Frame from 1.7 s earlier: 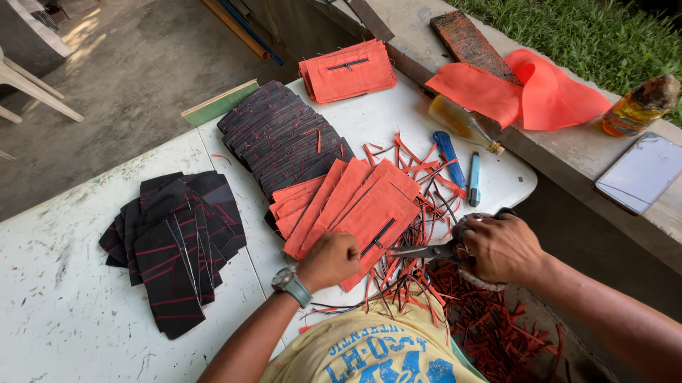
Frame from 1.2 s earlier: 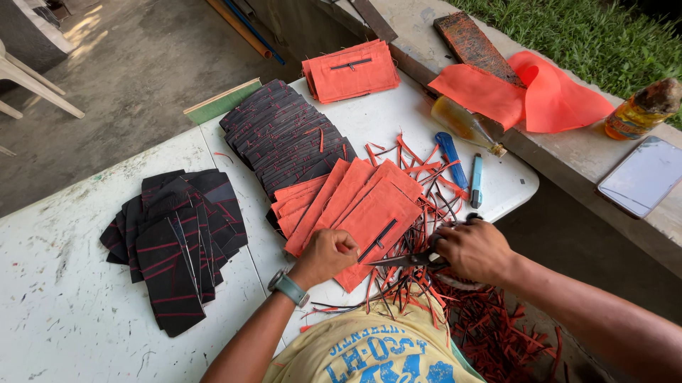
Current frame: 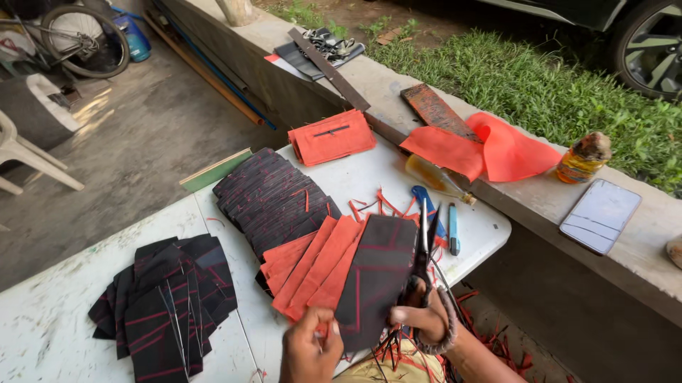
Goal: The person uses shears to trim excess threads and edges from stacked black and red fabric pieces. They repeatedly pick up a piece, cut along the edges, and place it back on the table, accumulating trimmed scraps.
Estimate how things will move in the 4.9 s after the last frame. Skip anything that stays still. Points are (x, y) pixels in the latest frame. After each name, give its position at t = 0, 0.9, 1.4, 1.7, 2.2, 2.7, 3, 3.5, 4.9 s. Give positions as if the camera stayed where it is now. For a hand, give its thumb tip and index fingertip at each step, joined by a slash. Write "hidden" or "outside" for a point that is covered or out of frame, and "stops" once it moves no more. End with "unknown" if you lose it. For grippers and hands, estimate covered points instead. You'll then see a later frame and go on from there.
large shears with wrapped handle: (425, 261) (332, 296) (325, 287) (325, 288) (322, 287) (326, 284) (328, 287) (338, 280) (324, 304)
black red-stitched panel with orange lining: (376, 282) (223, 275) (224, 278) (223, 277) (221, 286) (231, 288) (235, 285) (250, 289) (207, 241)
left hand: (333, 319)/(332, 316) (286, 260)/(278, 240) (282, 263)/(276, 243) (283, 262)/(275, 243) (273, 273)/(261, 254) (278, 280)/(271, 258) (278, 276)/(270, 256) (294, 285)/(296, 269) (244, 275)/(242, 258)
right hand: (397, 311)/(387, 286) (332, 323)/(324, 310) (320, 312)/(320, 307) (321, 312)/(325, 315) (310, 309)/(312, 309) (314, 304)/(317, 310) (316, 304)/(320, 314) (326, 300)/(321, 299) (320, 331)/(308, 313)

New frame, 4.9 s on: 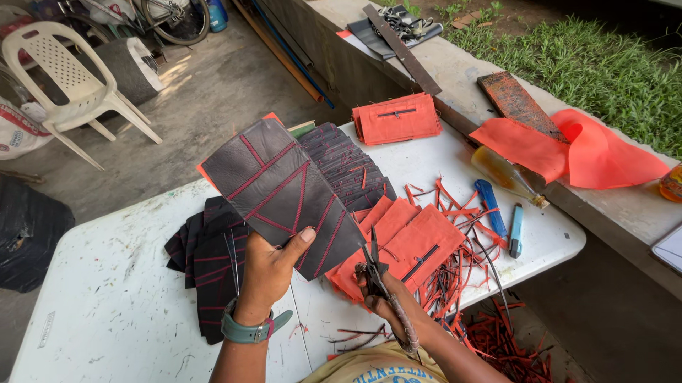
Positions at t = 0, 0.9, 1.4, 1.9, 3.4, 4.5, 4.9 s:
large shears with wrapped handle: (376, 277) (375, 280) (381, 280) (383, 279) (388, 282) (389, 268) (426, 227)
black red-stitched panel with orange lining: (282, 197) (289, 195) (308, 217) (320, 227) (344, 275) (345, 292) (338, 315)
left hand: (311, 233)/(310, 218) (314, 233)/(313, 220) (327, 250)/(327, 233) (333, 261)/(332, 241) (346, 271)/(348, 252) (348, 286)/(354, 269) (324, 277)/(342, 238)
right hand: (371, 301)/(358, 283) (375, 303)/(374, 305) (373, 297)/(371, 290) (373, 293)/(373, 287) (360, 295)/(357, 282) (376, 284)/(377, 294) (400, 266)/(384, 254)

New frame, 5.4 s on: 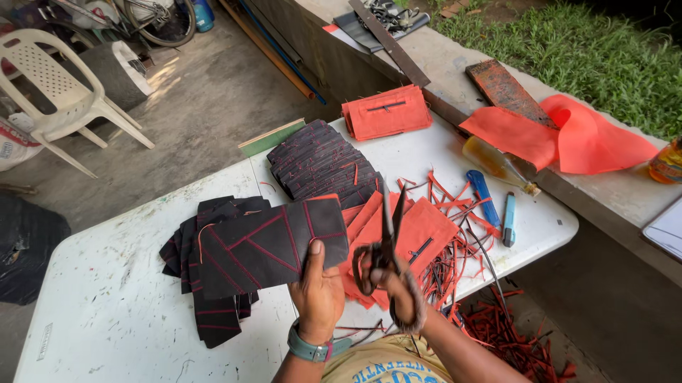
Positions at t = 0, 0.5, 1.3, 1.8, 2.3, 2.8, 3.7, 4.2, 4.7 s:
large shears with wrapped handle: (388, 250) (361, 269) (369, 270) (372, 272) (381, 263) (375, 292) (369, 292) (373, 273) (367, 275)
black red-stitched panel with orange lining: (273, 247) (283, 249) (287, 261) (291, 263) (284, 257) (280, 228) (275, 230) (322, 258) (318, 269)
left hand: (318, 248)/(314, 231) (334, 237)/(324, 218) (345, 253)/(339, 238) (347, 260)/(342, 244) (333, 263)/(324, 241) (313, 284)/(328, 271) (295, 256)/(286, 229) (332, 282)/(328, 248) (306, 253)/(292, 220)
right hand: (376, 274)/(366, 264) (352, 296)/(347, 278) (357, 283)/(359, 283) (358, 284)/(362, 290) (370, 281)/(368, 294) (371, 321)/(362, 306) (369, 324)/(359, 314) (357, 289)/(344, 273) (352, 291)/(338, 263)

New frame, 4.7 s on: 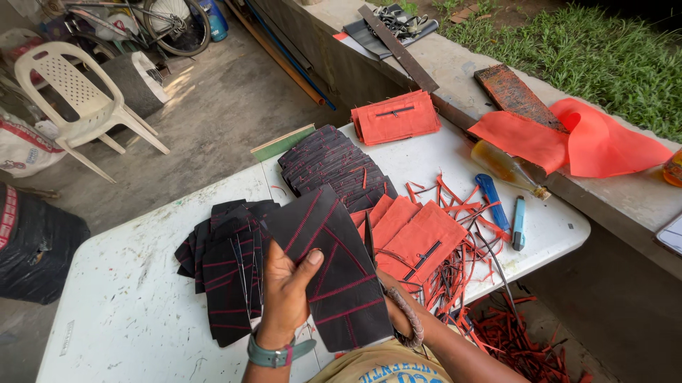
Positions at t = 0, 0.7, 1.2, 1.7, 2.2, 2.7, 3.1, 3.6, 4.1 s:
large shears with wrapped handle: (377, 274) (382, 268) (414, 246) (367, 300) (372, 262) (486, 256) (501, 299) (493, 296) (492, 290)
black red-stitched panel with orange lining: (328, 268) (342, 290) (294, 285) (244, 287) (284, 276) (243, 300) stops
left hand: (317, 252)/(303, 220) (335, 269)/(327, 237) (290, 267)/(284, 238) (233, 258)/(227, 233) (270, 254)/(286, 230) (230, 270)/(200, 259) (407, 299)/(420, 277) (442, 322)/(446, 315) (415, 274)/(413, 271)
right hand: (362, 290)/(348, 262) (366, 283)/(356, 275) (400, 261)/(396, 272) (368, 328)/(356, 323) (356, 280)/(360, 301) (482, 266)/(480, 282) (500, 314)/(522, 319) (494, 312)/(515, 310) (497, 302)/(523, 300)

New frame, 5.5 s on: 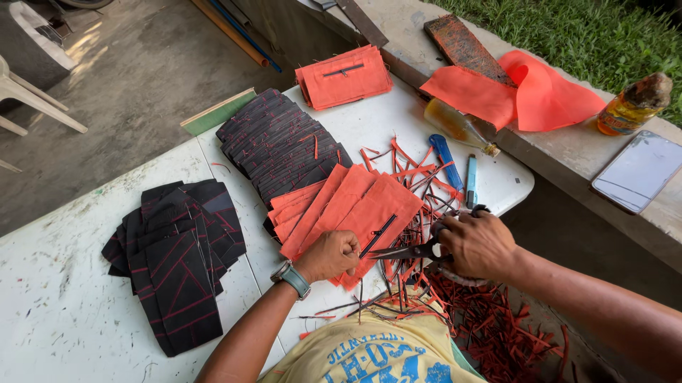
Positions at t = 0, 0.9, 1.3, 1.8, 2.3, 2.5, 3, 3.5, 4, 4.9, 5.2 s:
large shears with wrapped handle: (424, 250) (447, 230) (385, 210) (341, 243) (333, 240) (331, 238) (333, 241) (331, 237) (338, 238) (346, 230) (342, 261)
black red-stitched panel with textured end and orange lining: (375, 226) (349, 227) (342, 254) (233, 219) (229, 222) (229, 223) (225, 225) (231, 236) (238, 233) (223, 242) (199, 201)
left hand: (354, 255)/(351, 257) (357, 253)/(350, 245) (350, 306)/(365, 268) (311, 208)/(300, 191) (299, 206)/(277, 181) (299, 207)/(275, 182) (279, 219)/(266, 201) (286, 228)/(264, 204) (289, 232)/(275, 212) (274, 242)/(253, 214) (238, 238)/(229, 200)
right hand: (442, 253)/(448, 237) (429, 248)/(429, 232) (374, 266)/(360, 229) (334, 268)/(328, 250) (327, 260)/(332, 259) (330, 262)/(335, 263) (322, 257)/(323, 260) (322, 259)/(328, 254) (324, 257)/(326, 263) (334, 249)/(336, 266) (338, 288)/(330, 272)

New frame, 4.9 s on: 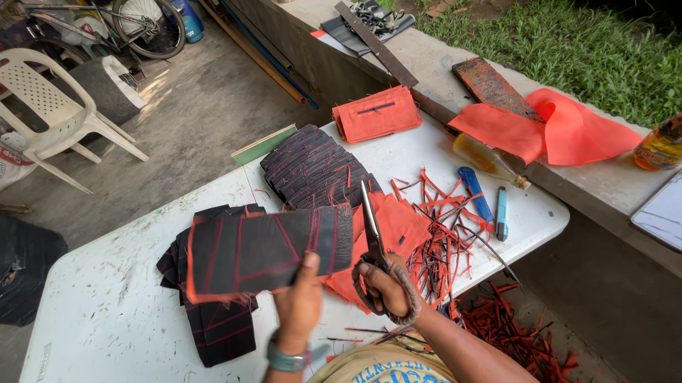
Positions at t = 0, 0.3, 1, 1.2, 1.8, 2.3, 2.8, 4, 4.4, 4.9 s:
large shears with wrapped handle: (376, 252) (372, 281) (370, 285) (372, 283) (375, 288) (375, 286) (374, 282) (376, 277) (396, 253) (398, 221)
black red-stitched panel with textured end and orange lining: (271, 253) (259, 214) (265, 213) (270, 209) (291, 231) (303, 247) (313, 266) (342, 307) (331, 317) (308, 263)
left hand: (311, 258)/(294, 232) (283, 250)/(277, 217) (291, 248)/(289, 226) (293, 244)/(291, 220) (308, 260)/(308, 237) (321, 275)/(321, 254) (314, 261)/(314, 242) (340, 294)/(346, 280) (335, 307)/(338, 268) (358, 263)/(347, 239)
right hand: (364, 269)/(366, 286) (367, 307)/(360, 292) (370, 307)/(368, 305) (369, 305)/(370, 309) (370, 304)/(370, 306) (362, 301)/(362, 299) (361, 305)/(354, 301) (359, 287)/(351, 272) (388, 277)/(378, 275) (369, 253)/(368, 246)

